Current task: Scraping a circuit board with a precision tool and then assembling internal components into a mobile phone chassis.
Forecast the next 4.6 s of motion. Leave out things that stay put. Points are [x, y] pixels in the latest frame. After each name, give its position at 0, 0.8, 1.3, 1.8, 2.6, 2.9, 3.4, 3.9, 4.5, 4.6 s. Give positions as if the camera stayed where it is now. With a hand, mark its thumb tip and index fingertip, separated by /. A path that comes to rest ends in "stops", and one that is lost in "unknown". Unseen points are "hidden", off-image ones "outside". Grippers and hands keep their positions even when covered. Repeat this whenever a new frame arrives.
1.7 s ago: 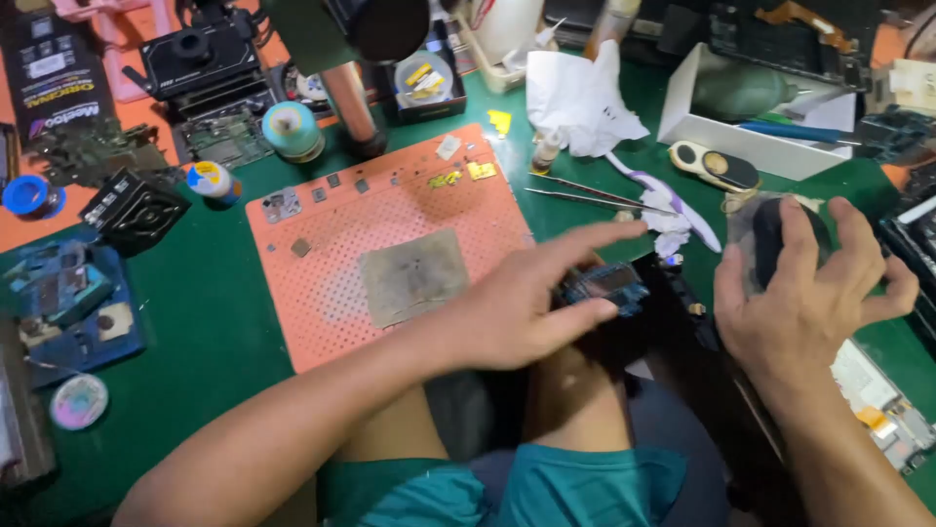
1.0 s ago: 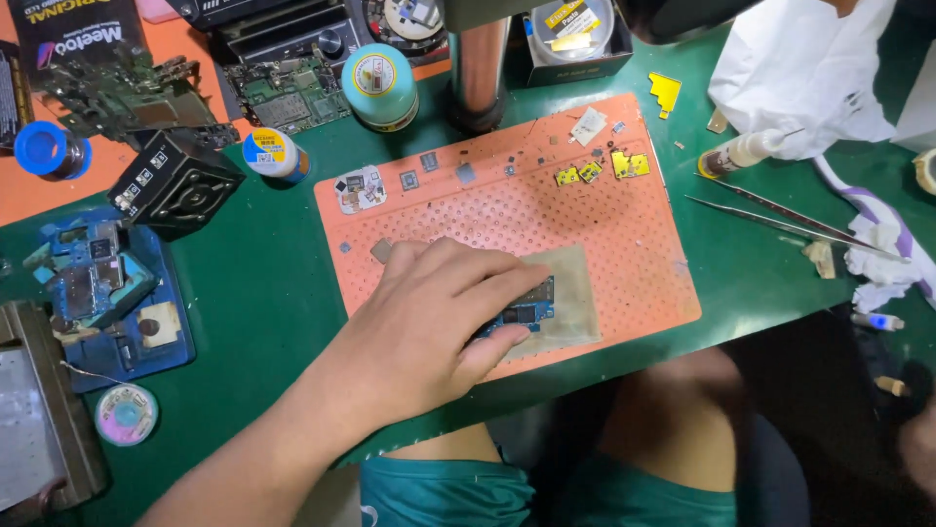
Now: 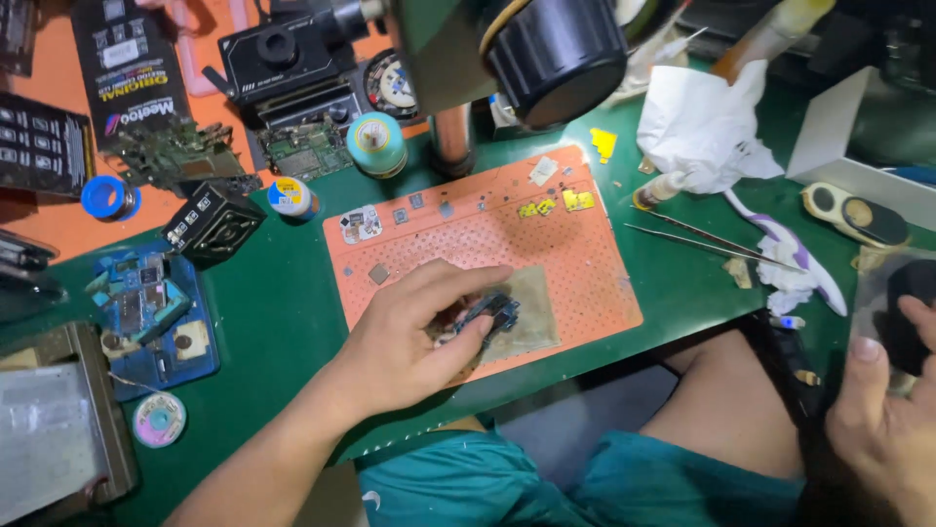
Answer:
small blue circuit board: [480, 318] [514, 344] [505, 326] stops
long metal tweezers: [712, 243] [712, 243] [812, 280] [823, 384] [654, 366] [651, 351] [649, 350] [642, 346] [639, 371] [639, 370]
left hand: [483, 317]/[505, 278] [511, 345]/[520, 305] [511, 339]/[522, 303] [504, 338]/[523, 308] [509, 342]/[511, 315] stops
right hand: [870, 344]/[913, 302] [706, 260]/[715, 219] [795, 307]/[786, 284] [815, 399]/[808, 347] [590, 365]/[623, 345] [584, 355]/[614, 336] [581, 352]/[610, 335] [576, 352]/[605, 329] [574, 361]/[595, 348] [574, 359]/[595, 347]

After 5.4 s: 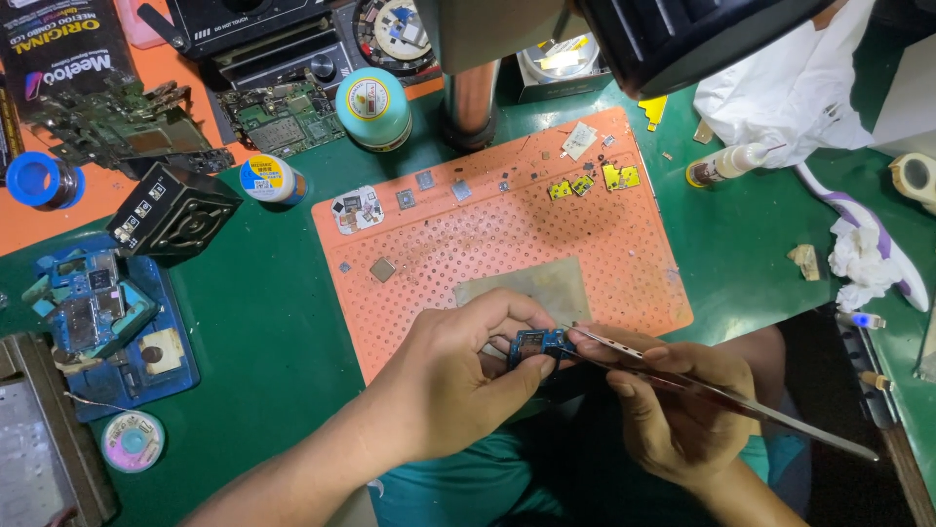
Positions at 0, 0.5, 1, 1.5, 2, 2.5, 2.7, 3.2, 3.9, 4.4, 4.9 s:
long metal tweezers: [709, 391] [702, 408] [694, 417] [696, 417] [700, 411] [702, 411] [702, 412] [699, 410] [708, 425] [718, 423] [652, 410]
left hand: [546, 363]/[547, 333] [547, 362]/[546, 333] [546, 362]/[544, 333] [547, 363]/[545, 333] [548, 363]/[546, 333] [548, 363]/[546, 333] [548, 363]/[546, 334] [547, 366]/[545, 334] [544, 361]/[541, 330] [539, 359]/[527, 334] [531, 344]/[510, 327]
right hand: [622, 379]/[648, 364] [614, 382]/[648, 373] [619, 391]/[646, 382] [617, 386]/[644, 383] [617, 383]/[651, 380] [618, 383]/[650, 378] [617, 384]/[651, 377] [617, 387]/[648, 374] [635, 370]/[639, 378] [660, 390]/[696, 384] [590, 387]/[620, 377]

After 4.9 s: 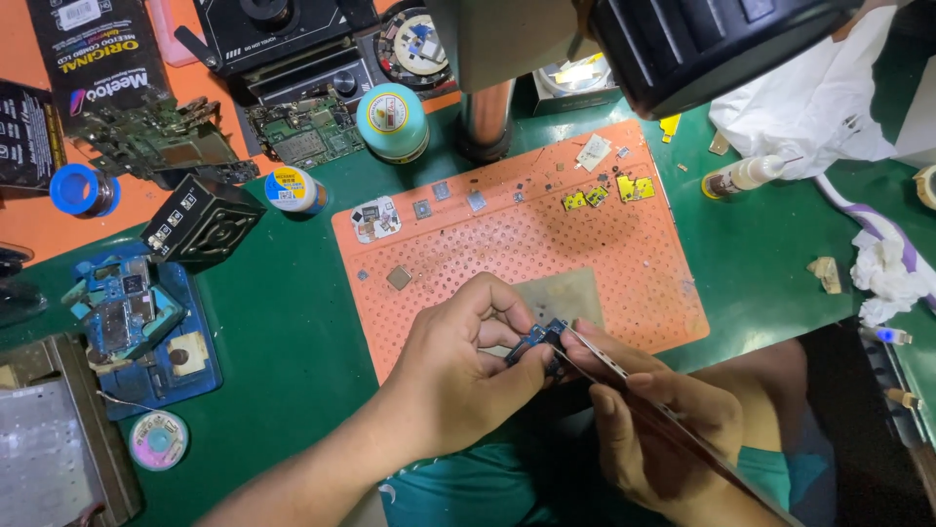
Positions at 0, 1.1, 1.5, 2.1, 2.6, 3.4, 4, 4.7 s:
long metal tweezers: [667, 419] [671, 415] [658, 420] [657, 419] [657, 419] [650, 425] stops

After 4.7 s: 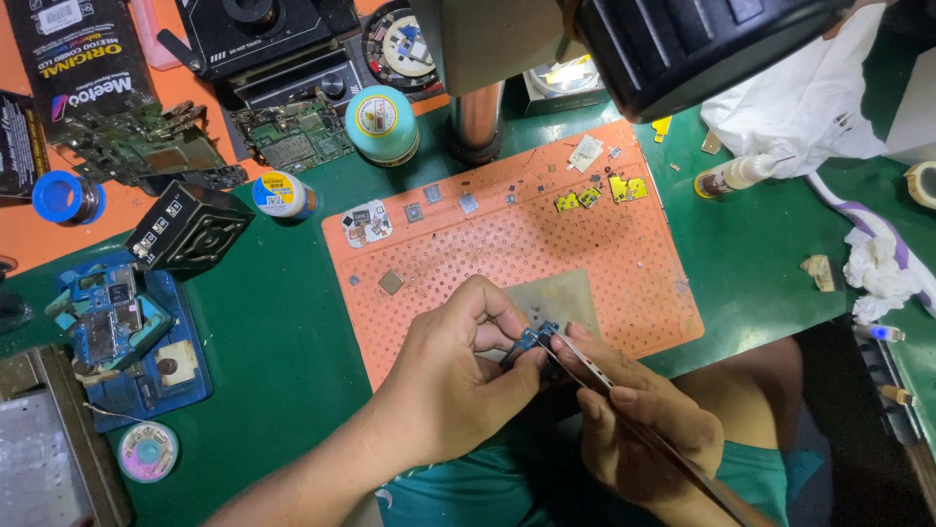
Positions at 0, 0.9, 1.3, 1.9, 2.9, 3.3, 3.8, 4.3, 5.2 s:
long metal tweezers: [642, 427] [626, 426] [644, 430] [639, 430] [629, 428] [661, 423] [671, 419] [652, 435] [649, 428]
right hand: [590, 396]/[616, 398] [591, 402]/[615, 398] [596, 404]/[620, 396] [592, 405]/[623, 406] [588, 400]/[614, 402] [641, 391]/[590, 341] [612, 390]/[630, 384] [600, 416]/[625, 405] [595, 401]/[621, 406]

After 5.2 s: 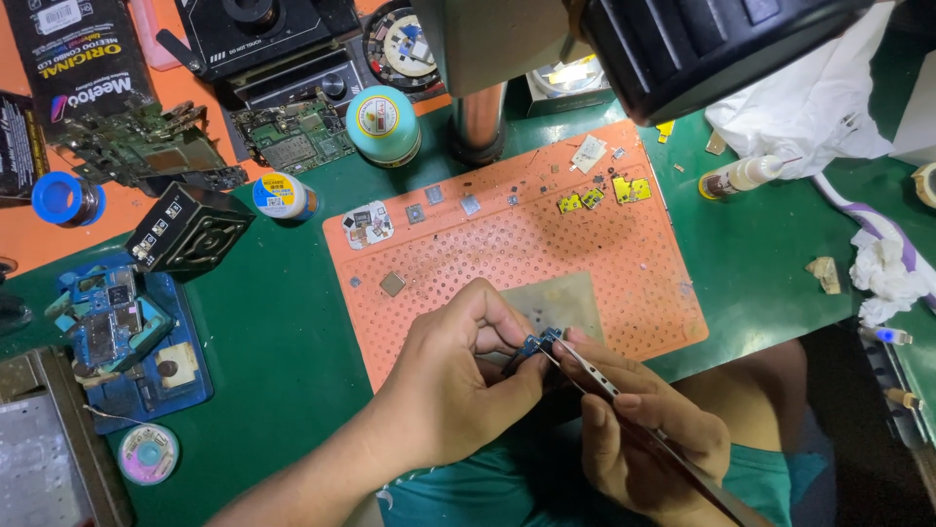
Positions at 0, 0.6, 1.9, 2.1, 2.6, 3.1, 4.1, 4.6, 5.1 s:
long metal tweezers: [651, 432] [650, 432] [644, 436] [644, 435] [645, 435] [642, 432] [713, 400] stops
left hand: [546, 361]/[512, 343] [548, 361]/[511, 341] [541, 360]/[509, 343] [543, 360]/[510, 344] [545, 363]/[511, 343] [544, 362]/[511, 344] [542, 361]/[543, 330] stops
right hand: [596, 404]/[623, 410] [595, 407]/[622, 407] [596, 412]/[625, 411] [599, 412]/[631, 414] [598, 414]/[628, 413] [595, 413]/[628, 413] [637, 384]/[663, 367] stops

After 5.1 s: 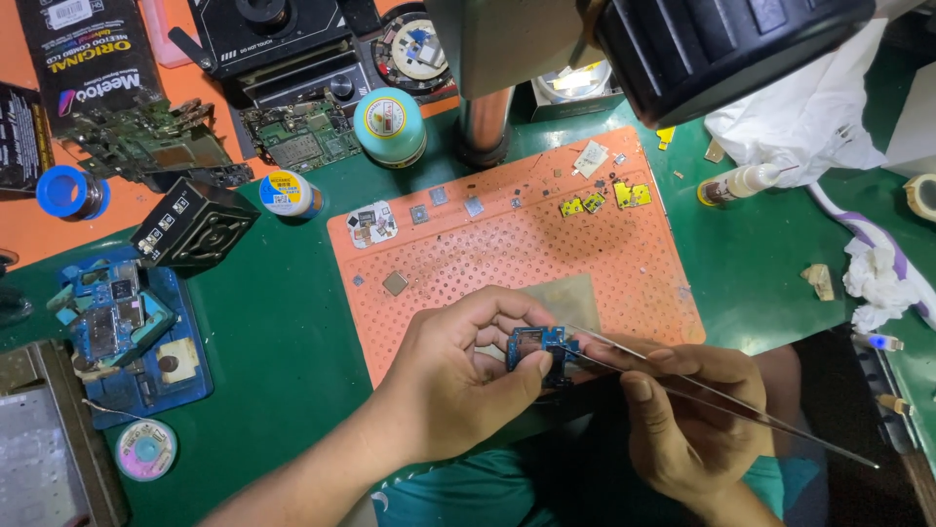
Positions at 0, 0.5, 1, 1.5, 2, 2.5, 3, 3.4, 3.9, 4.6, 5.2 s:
small blue circuit board: [540, 351] [540, 351] [538, 351] [538, 351] [541, 351] [541, 353] [541, 356] [532, 390] [636, 468] outside outside
long metal tweezers: [712, 395] [712, 398] [711, 401] [710, 405] [723, 412] [708, 413] [645, 417] [703, 333] [776, 229] stops
open phone chassis with white battery and orange flex cable: hidden hidden hidden hidden hidden hidden hidden outside outside outside [929, 449]
left hand: [544, 359]/[549, 329] [546, 359]/[548, 330] [545, 359]/[547, 329] [545, 359]/[546, 329] [546, 359]/[547, 330] [548, 358]/[547, 332] [546, 362]/[549, 334] [537, 389]/[549, 332] [633, 486]/[652, 438] outside outside
right hand: [637, 376]/[669, 367] [636, 378]/[664, 366] [635, 381]/[663, 366] [641, 381]/[668, 369] [648, 384]/[680, 371] [645, 389]/[676, 379] [610, 378]/[628, 381] [795, 344]/[831, 320] outside outside outside

